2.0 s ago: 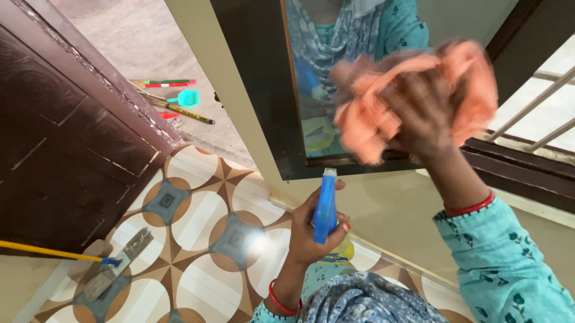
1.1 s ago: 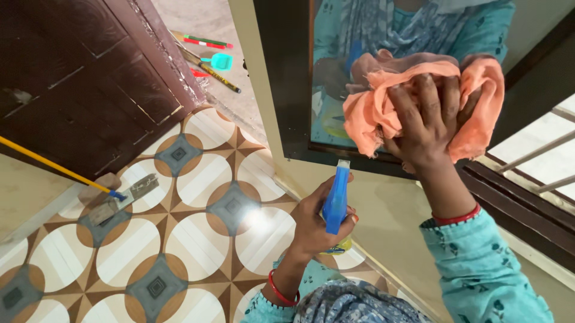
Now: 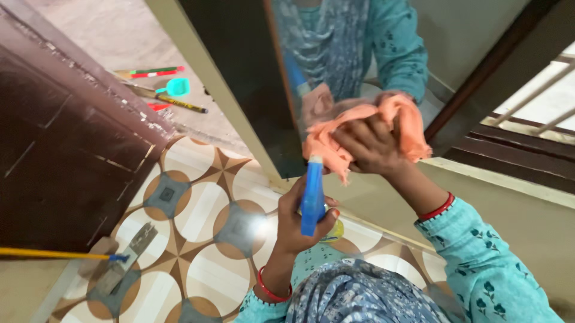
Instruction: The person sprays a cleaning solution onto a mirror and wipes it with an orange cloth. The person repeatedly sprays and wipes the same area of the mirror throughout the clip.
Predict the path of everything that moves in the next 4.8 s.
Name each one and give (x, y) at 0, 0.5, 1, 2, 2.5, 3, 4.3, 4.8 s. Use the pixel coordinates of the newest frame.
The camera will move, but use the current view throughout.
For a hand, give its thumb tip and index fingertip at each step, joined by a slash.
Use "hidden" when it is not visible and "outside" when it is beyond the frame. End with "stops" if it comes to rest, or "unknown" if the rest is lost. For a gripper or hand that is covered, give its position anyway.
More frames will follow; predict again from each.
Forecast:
orange cloth: (367, 130) (393, 116) (393, 118) (372, 89) (347, 141) (319, 143) (381, 139) (423, 77)
spray bottle with blue trigger head: (316, 206) (321, 205) (315, 207) (309, 219) (310, 222) (309, 231) (314, 175) (298, 222)
dark-framed mirrored window panel: (368, 58) (372, 43) (381, 47) (424, 9) (403, 26) (397, 33) (407, 39) outside
left hand: (334, 211)/(321, 172) (342, 209)/(327, 172) (335, 209)/(321, 172) (328, 221)/(315, 184) (328, 226)/(314, 186) (331, 235)/(314, 197) (354, 167)/(350, 134) (332, 230)/(319, 184)
right hand: (333, 153)/(334, 130) (360, 140)/(366, 106) (361, 137)/(358, 114) (328, 125)/(334, 85) (333, 162)/(314, 146) (297, 163)/(280, 147) (342, 147)/(346, 116) (362, 104)/(405, 44)

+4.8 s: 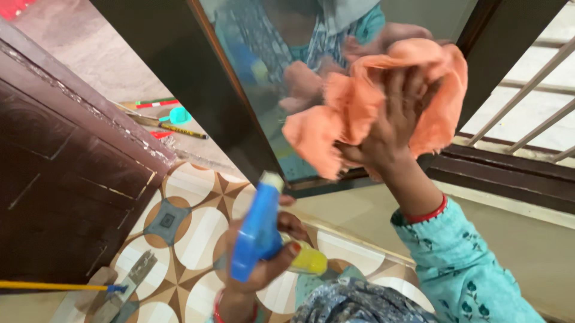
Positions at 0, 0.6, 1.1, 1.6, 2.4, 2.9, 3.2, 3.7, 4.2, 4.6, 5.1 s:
orange cloth: (373, 103) (325, 152) (386, 147) (322, 137) (369, 168) (375, 84) (318, 125) (316, 195) (345, 201) (382, 195) (330, 199)
spray bottle with blue trigger head: (268, 238) (307, 258) (310, 255) (304, 255) (314, 252) (305, 255) (299, 256) (301, 256) (309, 254) (320, 248) (313, 241)
dark-framed mirrored window panel: (328, 67) (334, 60) (320, 69) (335, 64) (319, 74) (353, 70) (358, 83) (331, 94) (329, 97) (325, 92) (355, 83)
left hand: (298, 244)/(288, 202) (331, 258)/(312, 225) (332, 253)/(316, 220) (326, 253)/(311, 223) (334, 250)/(322, 219) (324, 253)/(311, 221) (318, 253)/(306, 224) (321, 256)/(308, 226) (328, 253)/(318, 224) (337, 250)/(327, 218) (331, 244)/(321, 212)
right hand: (323, 128)/(354, 76) (292, 168)/(295, 133) (343, 148)/(357, 117) (296, 152)/(283, 118) (322, 180)/(331, 147) (307, 119)/(312, 62) (296, 149)/(284, 109) (307, 206)/(293, 181) (327, 201)/(325, 189) (359, 187)/(367, 173) (313, 209)/(319, 187)

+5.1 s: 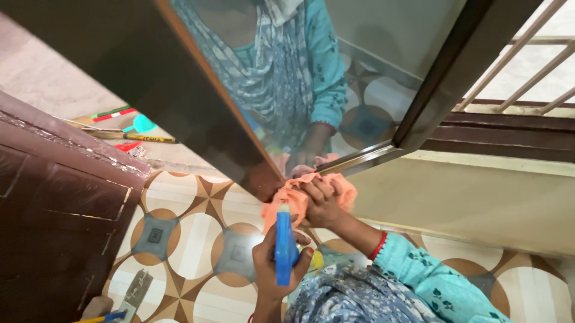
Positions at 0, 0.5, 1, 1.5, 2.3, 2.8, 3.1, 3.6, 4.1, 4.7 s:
orange cloth: (305, 197) (371, 179) (326, 133) (332, 175) (341, 186) (357, 132) (304, 154) (322, 104) (312, 170) (295, 166)
spray bottle with blue trigger head: (289, 249) (306, 245) (297, 251) (297, 252) (305, 254) (296, 256) (281, 254) (283, 253) (268, 256) (267, 258)
dark-framed mirrored window panel: (310, 72) (374, 72) (403, 66) (386, 70) (291, 77) (261, 63) (260, 52) (269, 45) (270, 63) (290, 62)
left hand: (308, 248)/(293, 217) (326, 245)/(313, 210) (317, 250)/(301, 216) (316, 251)/(303, 217) (325, 250)/(307, 219) (316, 250)/(299, 219) (305, 244)/(292, 228) (305, 255)/(287, 220) (292, 249)/(273, 222) (292, 250)/(277, 230)
right hand: (290, 211)/(292, 188) (326, 186)/(330, 162) (307, 158)/(306, 122) (316, 186)/(303, 168) (323, 177)/(330, 156) (323, 126)/(343, 91) (292, 149)/(299, 115) (310, 103)/(328, 56) (296, 175)/(291, 143) (275, 177)/(260, 150)

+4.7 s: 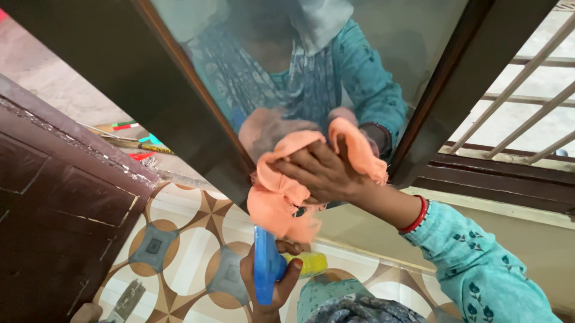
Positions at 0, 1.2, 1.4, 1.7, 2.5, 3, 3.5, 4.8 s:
orange cloth: (307, 178) (348, 183) (352, 152) (312, 178) (325, 182) (350, 164) (333, 204) (342, 212)
spray bottle with blue trigger head: (275, 265) (290, 258) (290, 257) (286, 261) (290, 262) (289, 271) (287, 270) (298, 272)
dark-framed mirrored window panel: (310, 81) (297, 88) (296, 84) (301, 87) (305, 106) (314, 100) (324, 94) (317, 107)
left hand: (300, 259)/(286, 238) (312, 255)/(296, 224) (311, 255)/(294, 224) (307, 256)/(289, 228) (312, 258)/(298, 237) (309, 265)/(294, 239) (308, 266)/(292, 243) (316, 270)/(301, 242)
right hand: (287, 187)/(276, 160) (325, 192)/(316, 168) (324, 156)/(345, 115) (293, 186)/(289, 158) (311, 187)/(306, 164) (328, 154)/(355, 124) (314, 208)/(311, 184) (325, 203)/(337, 191)

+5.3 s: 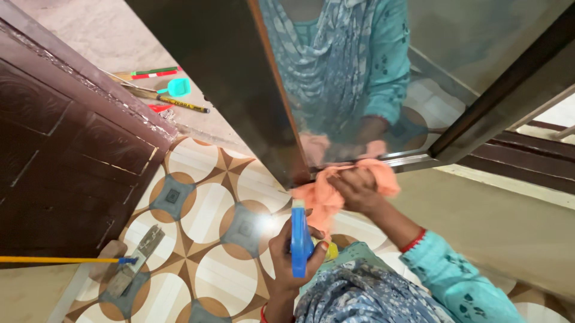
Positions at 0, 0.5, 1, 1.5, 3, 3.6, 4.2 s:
orange cloth: (343, 190) (351, 191) (325, 150) (320, 145) (386, 87) (398, 61) (364, 143)
spray bottle with blue trigger head: (304, 242) (304, 244) (295, 251) (293, 242) (312, 238) (312, 233) (308, 235)
dark-framed mirrored window panel: (368, 72) (402, 66) (445, 57) (420, 34) (337, 29) (310, 20) (350, 27)
left hand: (323, 242)/(310, 213) (323, 246)/(311, 212) (323, 255)/(309, 220) (320, 245)/(307, 211) (336, 240)/(319, 201) (334, 238)/(320, 197) (331, 238)/(317, 198)
right hand: (330, 194)/(330, 178) (329, 190)/(334, 170) (303, 164)/(307, 120) (303, 158)/(286, 125) (364, 105)/(361, 49) (371, 98)/(370, 39) (346, 136)/(333, 94)

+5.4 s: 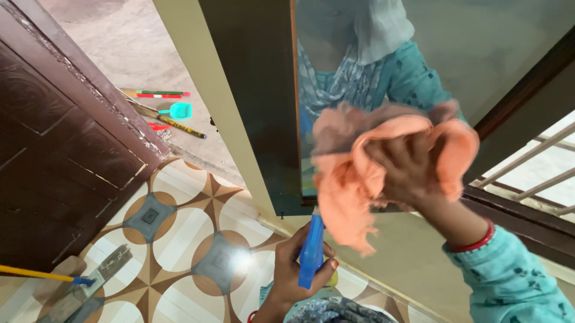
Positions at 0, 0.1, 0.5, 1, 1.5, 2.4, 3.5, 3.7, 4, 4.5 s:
orange cloth: (386, 170) (372, 182) (397, 173) (366, 188) (374, 159) (407, 168) (338, 184) (331, 198) (381, 194) (326, 197)
spray bottle with blue trigger head: (314, 256) (316, 254) (318, 253) (315, 255) (307, 254) (313, 253) (288, 266) (287, 255) (303, 258) (291, 259)
dark-framed mirrored window panel: (395, 90) (394, 91) (387, 91) (369, 92) (379, 82) (388, 98) (381, 99) (369, 95) (362, 95) (363, 93)
left hand: (333, 262)/(323, 221) (333, 262)/(325, 222) (336, 261)/(328, 221) (334, 261)/(325, 221) (326, 261)/(312, 219) (332, 259)/(322, 220) (309, 260)/(301, 240) (312, 251)/(298, 235) (324, 258)/(311, 226) (313, 257)/(295, 235)
right hand: (359, 168)/(374, 131) (351, 182)/(361, 147) (372, 183)/(383, 145) (354, 195)/(352, 170) (343, 167)/(353, 128) (368, 165)/(383, 132) (318, 182)/(321, 152) (316, 205)/(310, 181) (363, 189)/(381, 163) (308, 201)/(314, 174)

